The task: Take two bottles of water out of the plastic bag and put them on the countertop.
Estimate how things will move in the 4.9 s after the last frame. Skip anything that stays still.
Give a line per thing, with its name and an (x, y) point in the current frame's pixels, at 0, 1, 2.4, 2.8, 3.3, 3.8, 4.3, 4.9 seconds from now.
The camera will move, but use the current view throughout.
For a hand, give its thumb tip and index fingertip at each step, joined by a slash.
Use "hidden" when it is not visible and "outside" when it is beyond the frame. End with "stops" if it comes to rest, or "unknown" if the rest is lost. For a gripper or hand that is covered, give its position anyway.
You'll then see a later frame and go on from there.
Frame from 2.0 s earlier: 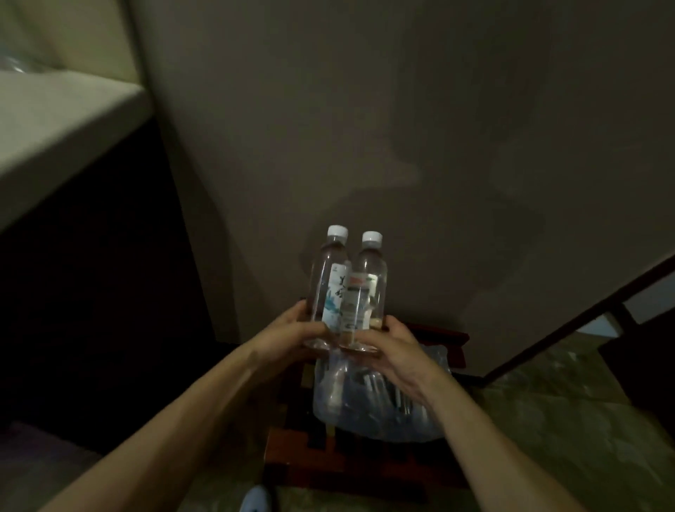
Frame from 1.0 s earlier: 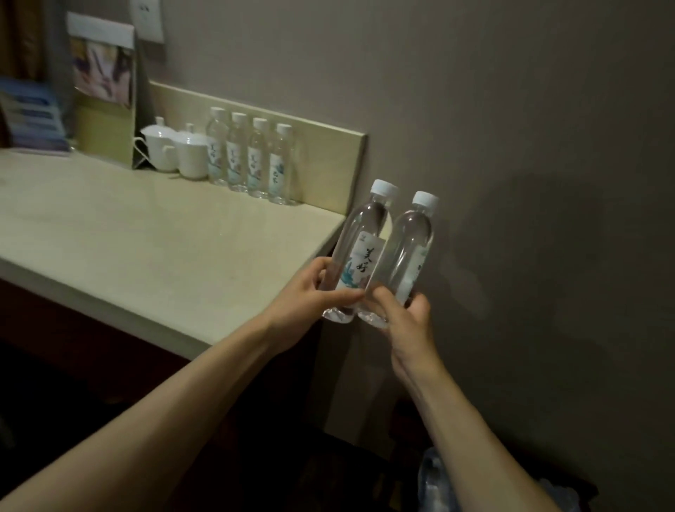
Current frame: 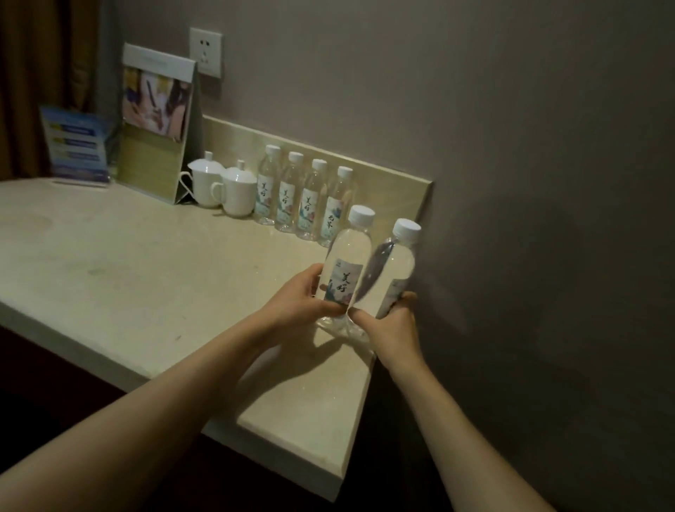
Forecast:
clear water bottle with white cap: (345, 269) (339, 234) (355, 219) (357, 216) stops
clear water bottle with white cap: (384, 280) (371, 246) (381, 226) (383, 223) stops
left hand: (346, 311)/(341, 275) (339, 272)/(337, 242) (358, 243)/(345, 237) (360, 241)/(346, 242) (361, 239)/(348, 240) (360, 238)/(353, 241) (360, 238)/(353, 239) (356, 242)/(345, 242)
right hand: (346, 312)/(375, 295) (342, 271)/(382, 259) (362, 247)/(386, 244) (365, 244)/(388, 241) (367, 241)/(390, 240) (369, 242)/(391, 240) (369, 242)/(391, 242) (369, 249)/(395, 247)

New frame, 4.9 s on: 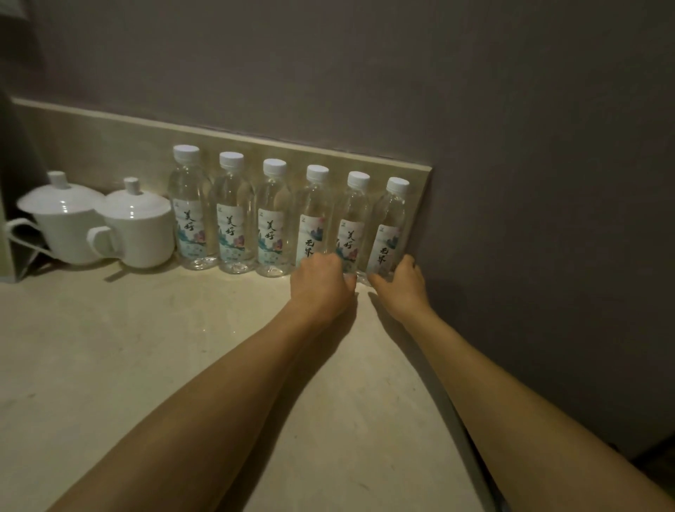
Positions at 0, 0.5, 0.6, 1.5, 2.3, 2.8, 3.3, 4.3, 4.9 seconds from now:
left hand: (353, 268)/(334, 269) (424, 290)/(411, 291) (452, 301)/(437, 299) outside outside outside outside outside outside
right hand: (371, 272)/(398, 259) (465, 290)/(471, 283) (501, 304)/(504, 298) outside outside outside outside outside outside

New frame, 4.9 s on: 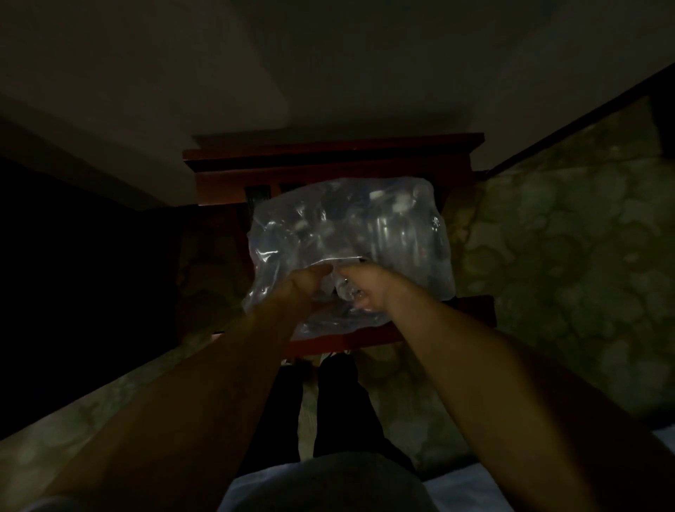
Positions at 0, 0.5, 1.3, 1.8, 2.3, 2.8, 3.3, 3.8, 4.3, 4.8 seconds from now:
clear water bottle with white cap: hidden (340, 280) (291, 358) outside hidden hidden hidden hidden hidden hidden
clear water bottle with white cap: (349, 285) (380, 243) (393, 310) (390, 474) hidden hidden hidden hidden hidden hidden
left hand: (331, 268)/(342, 271) (348, 251)/(350, 256) (334, 285)/(314, 347) (337, 437)/(371, 413) unknown
right hand: (335, 273)/(327, 283) (356, 291)/(374, 260) (359, 265)/(380, 284) (366, 423)/(389, 324) unknown

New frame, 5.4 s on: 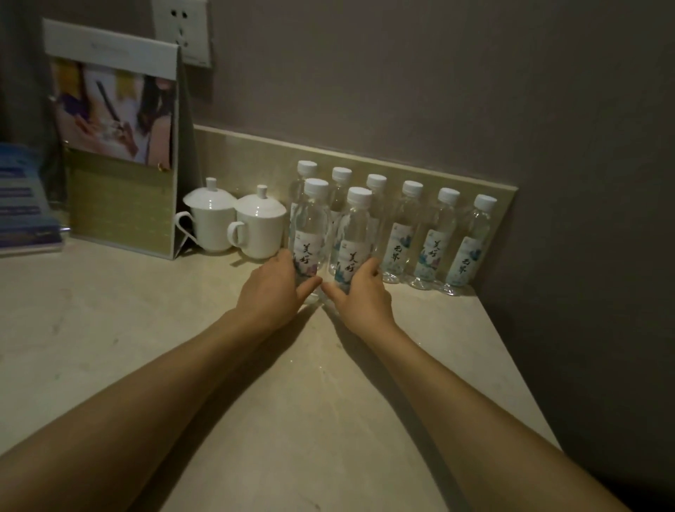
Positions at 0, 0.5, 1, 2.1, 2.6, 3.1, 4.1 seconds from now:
clear water bottle with white cap: (309, 240) (308, 227) (310, 224) (313, 224) (311, 225) (311, 225) hidden
clear water bottle with white cap: (351, 246) (345, 234) (347, 231) (350, 231) (347, 234) (347, 234) hidden
left hand: (319, 275)/(299, 259) (316, 265)/(297, 246) (317, 261)/(294, 248) (319, 262)/(299, 248) (327, 276)/(306, 273) (583, 349)/(554, 364) outside
right hand: (322, 280)/(363, 258) (327, 268)/(355, 256) (330, 266)/(359, 250) (327, 263)/(363, 249) (351, 270)/(379, 260) (642, 385)/(636, 388) outside

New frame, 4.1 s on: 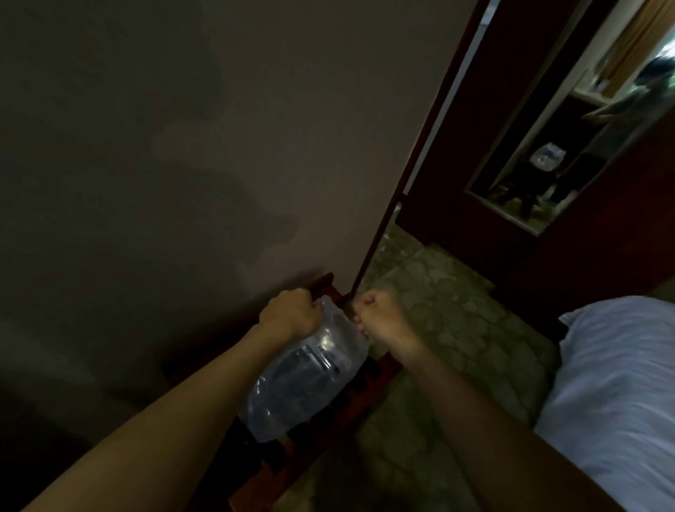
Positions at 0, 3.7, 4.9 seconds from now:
clear water bottle with white cap: hidden (312, 350) (218, 346)
clear water bottle with white cap: hidden (339, 358) (260, 315)
left hand: (324, 300)/(310, 311) (318, 335)/(314, 353) (280, 389)/(236, 356)
right hand: (355, 304)/(353, 315) (326, 348)/(332, 361) (266, 349)/(254, 339)

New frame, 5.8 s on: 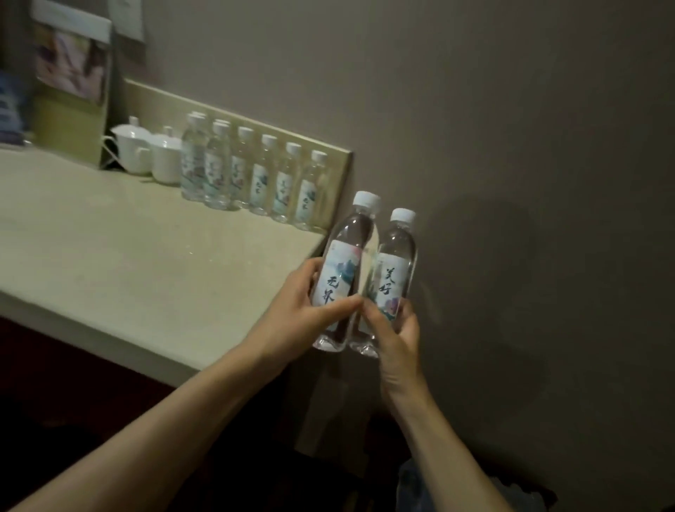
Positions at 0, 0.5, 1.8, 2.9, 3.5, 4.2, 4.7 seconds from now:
clear water bottle with white cap: (344, 272) (200, 206) (229, 194) (236, 172) (243, 172) stops
clear water bottle with white cap: (387, 283) (249, 219) (263, 204) (263, 182) stops
left hand: (361, 301)/(347, 268) (223, 241)/(213, 201) (234, 227)/(232, 212) (239, 195)/(229, 205) (245, 195)/(232, 202) stops
right hand: (353, 305)/(372, 297) (232, 241)/(259, 227) (244, 227)/(270, 219) (249, 196)/(270, 205) (253, 195)/(274, 202) stops

